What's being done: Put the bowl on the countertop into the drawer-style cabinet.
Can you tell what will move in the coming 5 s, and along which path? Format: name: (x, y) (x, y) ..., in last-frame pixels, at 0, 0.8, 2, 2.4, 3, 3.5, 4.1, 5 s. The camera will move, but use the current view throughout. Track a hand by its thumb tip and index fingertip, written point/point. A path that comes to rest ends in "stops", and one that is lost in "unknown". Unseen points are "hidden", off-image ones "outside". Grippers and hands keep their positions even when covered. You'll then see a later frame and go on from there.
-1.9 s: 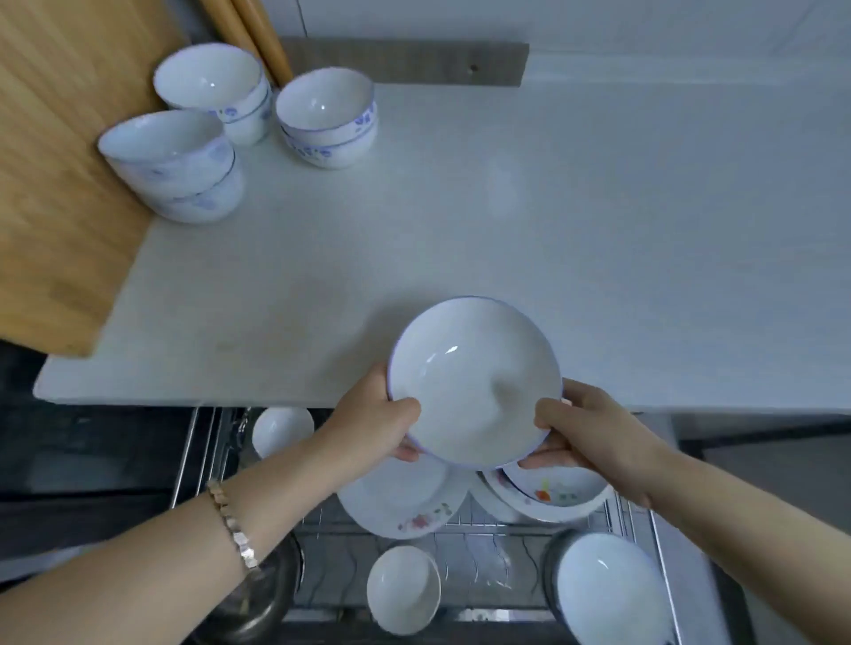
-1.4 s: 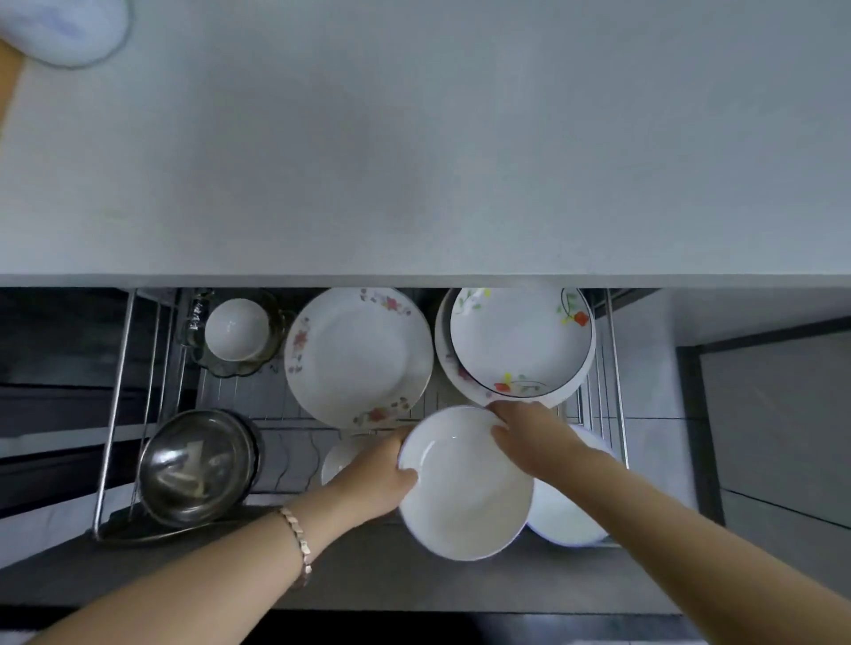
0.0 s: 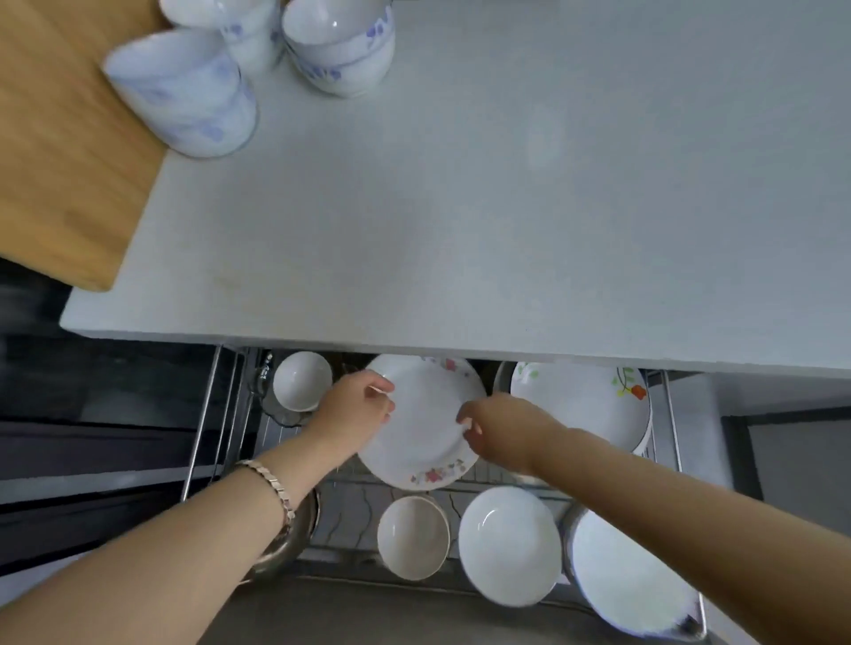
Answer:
stack of blue-rimmed white bowls: (339, 43) (335, 11) (508, 515) (507, 546) (512, 546) (502, 541) stops
stack of pale bluish bowls: (183, 90) (183, 90) (183, 90) (183, 90) (183, 90) (183, 90) (183, 90) (278, 243)
left hand: (381, 398)/(396, 392) (235, 159)/(251, 153) (454, 520)/(456, 472) (462, 557)/(462, 521) (464, 524)/(462, 477) (450, 497)/(445, 463) (154, 185)/(175, 182) (147, 193)/(199, 210)
right hand: (466, 426)/(456, 414) (337, 20)/(362, 36) (565, 499)/(544, 482) (556, 523)/(550, 506) (553, 515)/(551, 507) (537, 497)/(532, 481) (205, 94)/(248, 140) (312, 281)/(297, 272)

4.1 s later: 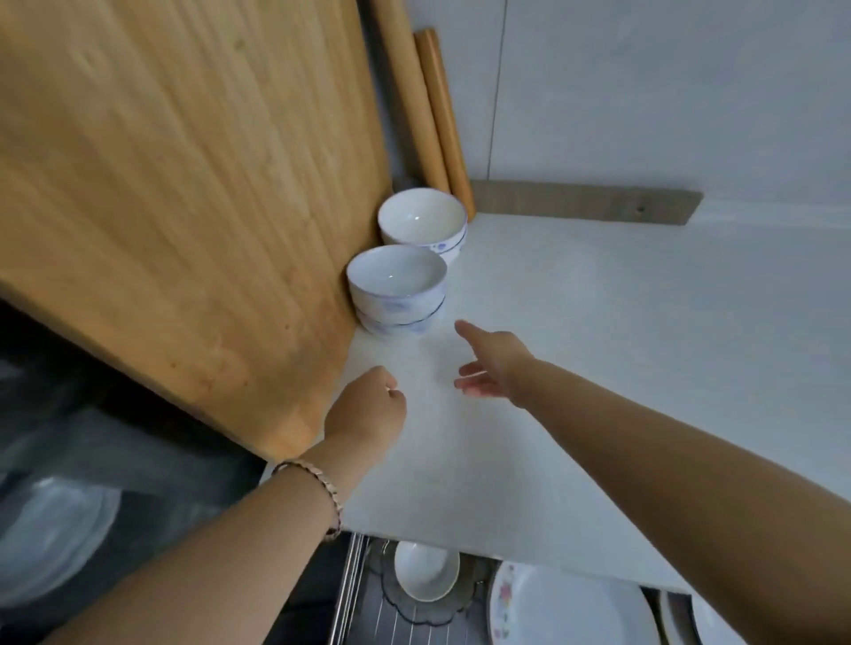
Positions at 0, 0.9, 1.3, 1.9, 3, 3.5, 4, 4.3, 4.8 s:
stack of pale bluish bowls: (398, 287) (512, 462) outside outside outside outside outside outside outside
left hand: (385, 389)/(392, 381) (453, 438)/(451, 432) outside outside outside outside outside outside (412, 336)/(423, 345)
right hand: (453, 325)/(463, 352) (563, 518)/(534, 499) outside outside outside outside outside outside (506, 354)/(500, 372)

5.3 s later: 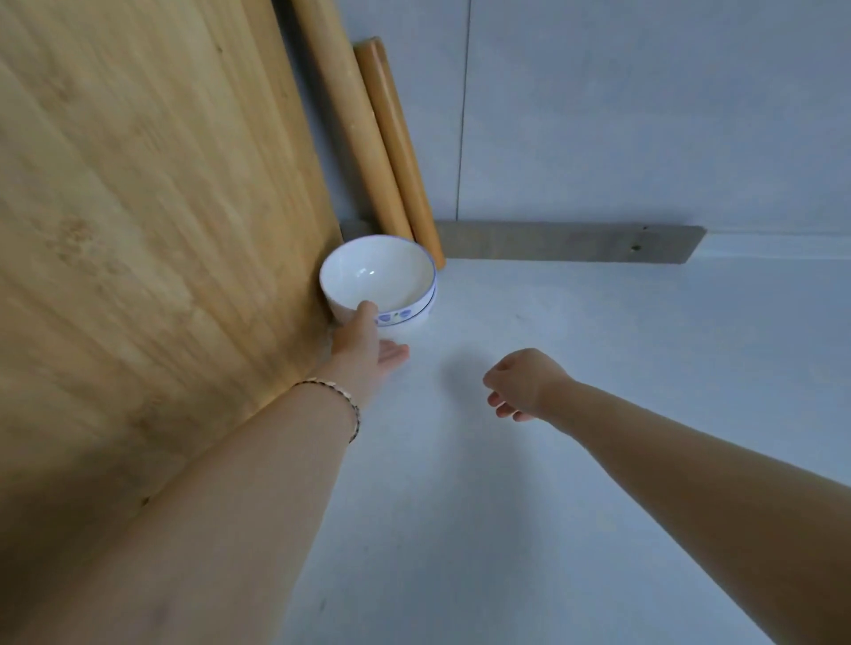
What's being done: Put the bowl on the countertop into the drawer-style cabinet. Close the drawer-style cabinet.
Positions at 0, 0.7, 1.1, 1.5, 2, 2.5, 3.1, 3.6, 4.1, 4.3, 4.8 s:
white bowl with blue flowers: (378, 278) outside hidden outside outside outside outside outside stops
blue-rimmed white bowl: (399, 319) outside outside outside outside outside outside outside stops
left hand: (379, 309)/(385, 318) outside outside outside outside outside outside unknown
right hand: (493, 381)/(486, 394) outside/(746, 597) outside outside outside outside outside outside unknown

